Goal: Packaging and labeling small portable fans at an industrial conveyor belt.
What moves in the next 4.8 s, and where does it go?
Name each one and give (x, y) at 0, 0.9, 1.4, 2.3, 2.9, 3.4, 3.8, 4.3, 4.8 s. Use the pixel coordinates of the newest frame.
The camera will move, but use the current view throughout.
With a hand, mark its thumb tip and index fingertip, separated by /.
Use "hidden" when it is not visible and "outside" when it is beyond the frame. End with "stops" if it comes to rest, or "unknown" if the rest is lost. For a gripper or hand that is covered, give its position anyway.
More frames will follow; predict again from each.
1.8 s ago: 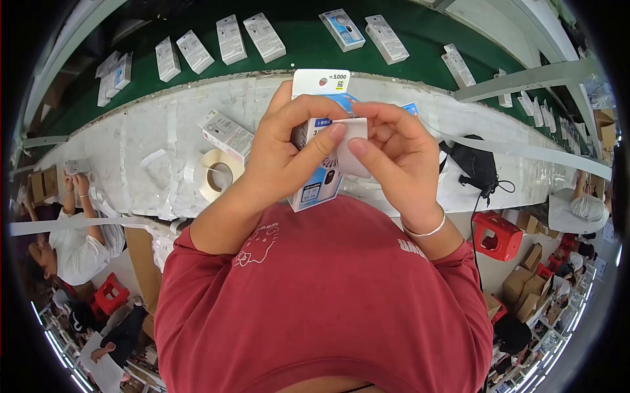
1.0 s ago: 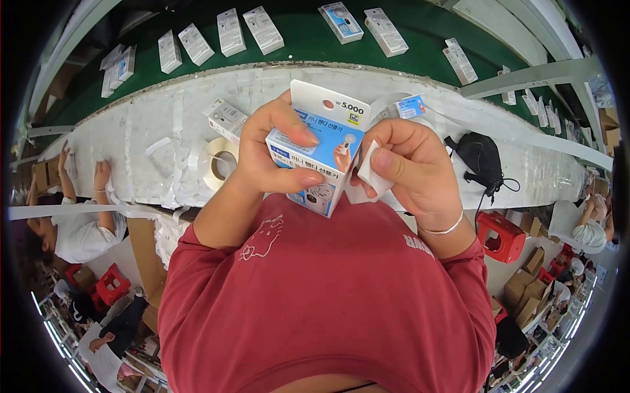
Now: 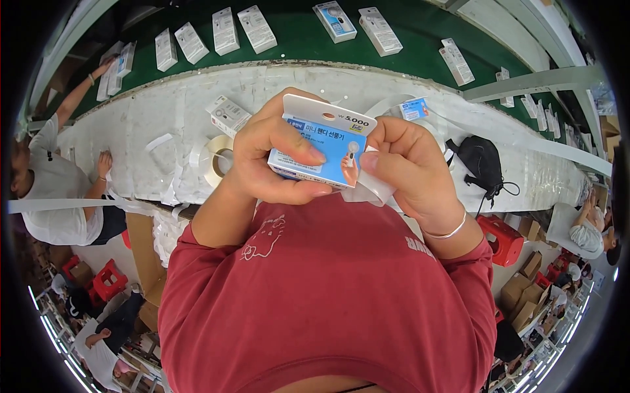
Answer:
blue and white mini fan box: (320, 145) (322, 135) (315, 153) (390, 184) (392, 177) (382, 176) (381, 182) (381, 177) (297, 92)
long white sticker backing strip: (374, 179) (383, 163) (413, 132) (428, 137) (430, 140) (416, 138) (418, 141) (414, 141) (444, 139)
left hand: (326, 191)/(315, 163) (319, 172)/(257, 80) (310, 194)/(343, 97) (371, 232)/(425, 150) (374, 228)/(424, 135) (363, 216)/(413, 136) (359, 213)/(416, 143) (364, 215)/(409, 143) (315, 104)/(286, 83)
right hand: (362, 156)/(367, 161) (348, 185)/(352, 150) (424, 110)/(395, 132) (424, 136)/(429, 128) (428, 153)/(433, 118) (416, 147)/(418, 125) (417, 145)/(418, 134) (420, 148)/(419, 136) (445, 141)/(448, 128)

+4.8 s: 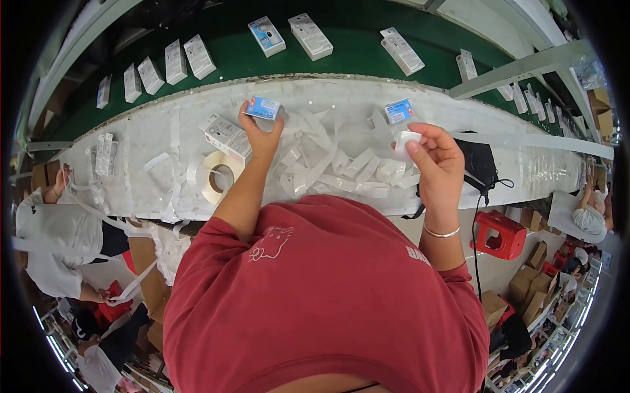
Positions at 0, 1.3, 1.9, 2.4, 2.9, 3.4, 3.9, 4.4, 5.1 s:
blue and white mini fan box: (263, 110) (267, 101) (267, 101) (267, 101) (267, 101) (270, 96) (291, 132) (299, 187) (302, 169)
long white sticker backing strip: (407, 143) (354, 145) (334, 124) (329, 119) (322, 113) (321, 106) (345, 134) (349, 199) (346, 158)
left hand: (281, 121)/(251, 103) (344, 143)/(338, 141) (329, 124)/(322, 123) (325, 117)/(317, 118) (314, 117)/(311, 114) (277, 107)/(274, 84) (312, 171)/(286, 120) (319, 211)/(297, 187) (311, 177)/(297, 155)
right hand: (407, 146)/(410, 131) (351, 154)/(355, 145) (341, 126)/(339, 116) (334, 120)/(335, 117) (324, 118)/(322, 115) (326, 104)/(323, 100) (342, 132)/(340, 128) (341, 197)/(343, 193) (322, 161)/(334, 157)

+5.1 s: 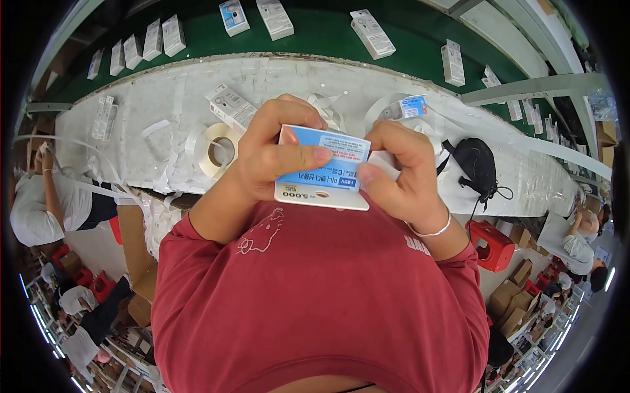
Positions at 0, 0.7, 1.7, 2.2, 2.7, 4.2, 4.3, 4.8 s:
blue and white mini fan box: (323, 167) (317, 162) (297, 24) (271, 25) stops
blue and white mini fan box: (275, 17) (275, 17) (275, 17) outside (326, 51) (372, 153) (368, 160) (362, 158)
long white sticker backing strip: (384, 165) (382, 146) (390, 116) (402, 88) (426, 41) (444, 162) (444, 168) (436, 194)
left hand: (336, 181)/(329, 154) (340, 183)/(330, 147) outside outside (322, 54)/(377, 12) (345, 197)/(342, 79) (350, 207)/(367, 100) (376, 222)/(382, 156)
right hand: (354, 164)/(369, 160) (354, 157)/(377, 153) (379, 94)/(386, 115) (407, 72)/(397, 86) (438, 32)/(427, 46) (439, 159)/(438, 159) (439, 165)/(438, 167) (426, 188)/(431, 195)

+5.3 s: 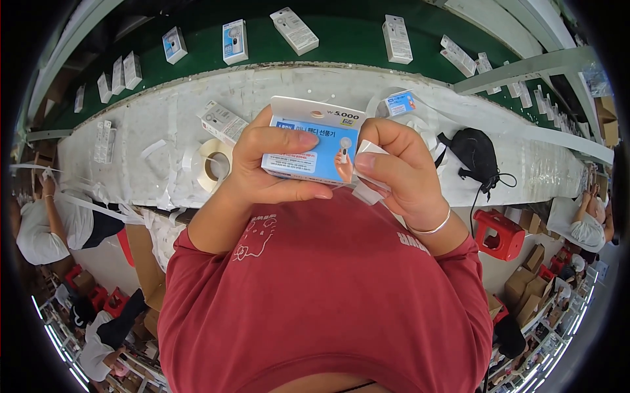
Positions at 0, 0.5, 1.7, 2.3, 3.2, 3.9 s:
blue and white mini fan box: (313, 145) (310, 147) (303, 151) (325, 158) (322, 189) (331, 199)
long white sticker backing strip: (369, 163) (365, 155) (365, 170) (374, 118) (374, 126) (377, 134)
left hand: (325, 199)/(309, 146) (326, 186)/(318, 149) (277, 152)/(297, 48) (304, 213)/(358, 106) (308, 238)/(361, 139) (313, 239)/(371, 149)
right hand: (356, 161)/(364, 165) (345, 152)/(363, 159) (338, 192)/(331, 162) (382, 98)/(369, 112) (370, 135)/(373, 116) (376, 128)/(379, 126)

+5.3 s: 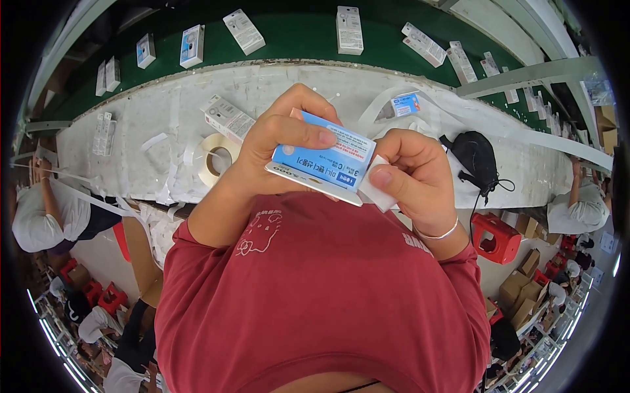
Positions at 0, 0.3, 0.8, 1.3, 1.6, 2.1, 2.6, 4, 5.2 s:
blue and white mini fan box: (321, 157) (321, 157) (311, 161) (277, 34) outside (232, 11) stops
blue and white mini fan box: (349, 30) (349, 30) (349, 30) (349, 30) (349, 30) outside (350, 129) (322, 147) (311, 145)
long white sticker backing strip: (378, 184) (380, 182) (380, 160) (383, 102) (407, 69) (425, 43) (404, 51) (384, 163) (375, 165)
left hand: (340, 173)/(328, 150) (337, 180)/(331, 148) (346, 184)/(331, 138) (282, 31)/(263, 13) outside (348, 8)/(335, 1) (318, 107)/(389, 48) (313, 197)/(300, 134) (317, 199)/(293, 140)
right hand: (367, 175)/(371, 170) (363, 177)/(372, 172) (343, 165)/(380, 158) (370, 109)/(386, 102) (399, 66)/(404, 65) (420, 41)/(423, 42) (408, 49)/(412, 56) (378, 149)/(381, 164) (354, 142)/(369, 153)

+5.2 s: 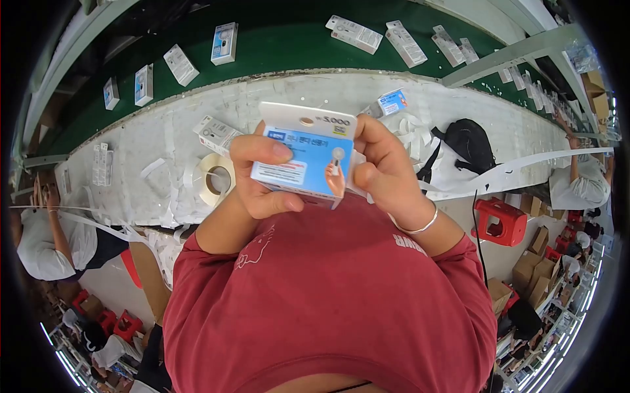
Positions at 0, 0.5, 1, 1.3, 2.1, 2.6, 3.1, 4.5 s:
blue and white mini fan box: (305, 155) (295, 152) (321, 129) (284, 121) (324, 178) (307, 160) (294, 159) (282, 163)
long white sticker backing strip: (360, 169) (354, 171) (361, 163) (369, 164) (366, 120) (375, 126) (343, 150) (364, 161)
left hand: (311, 207)/(281, 156) (292, 210)/(259, 159) (315, 127)/(284, 75) (264, 124)/(249, 79) (335, 207)/(355, 125) (300, 185)/(290, 106) (298, 180)/(284, 116) (302, 194)/(276, 145)
right hand: (338, 151)/(354, 158) (338, 186)/(342, 166) (331, 184)/(322, 132) (354, 158)/(353, 134) (372, 126)/(374, 117) (370, 130)/(367, 113) (354, 146)/(347, 134) (361, 160)/(355, 145)

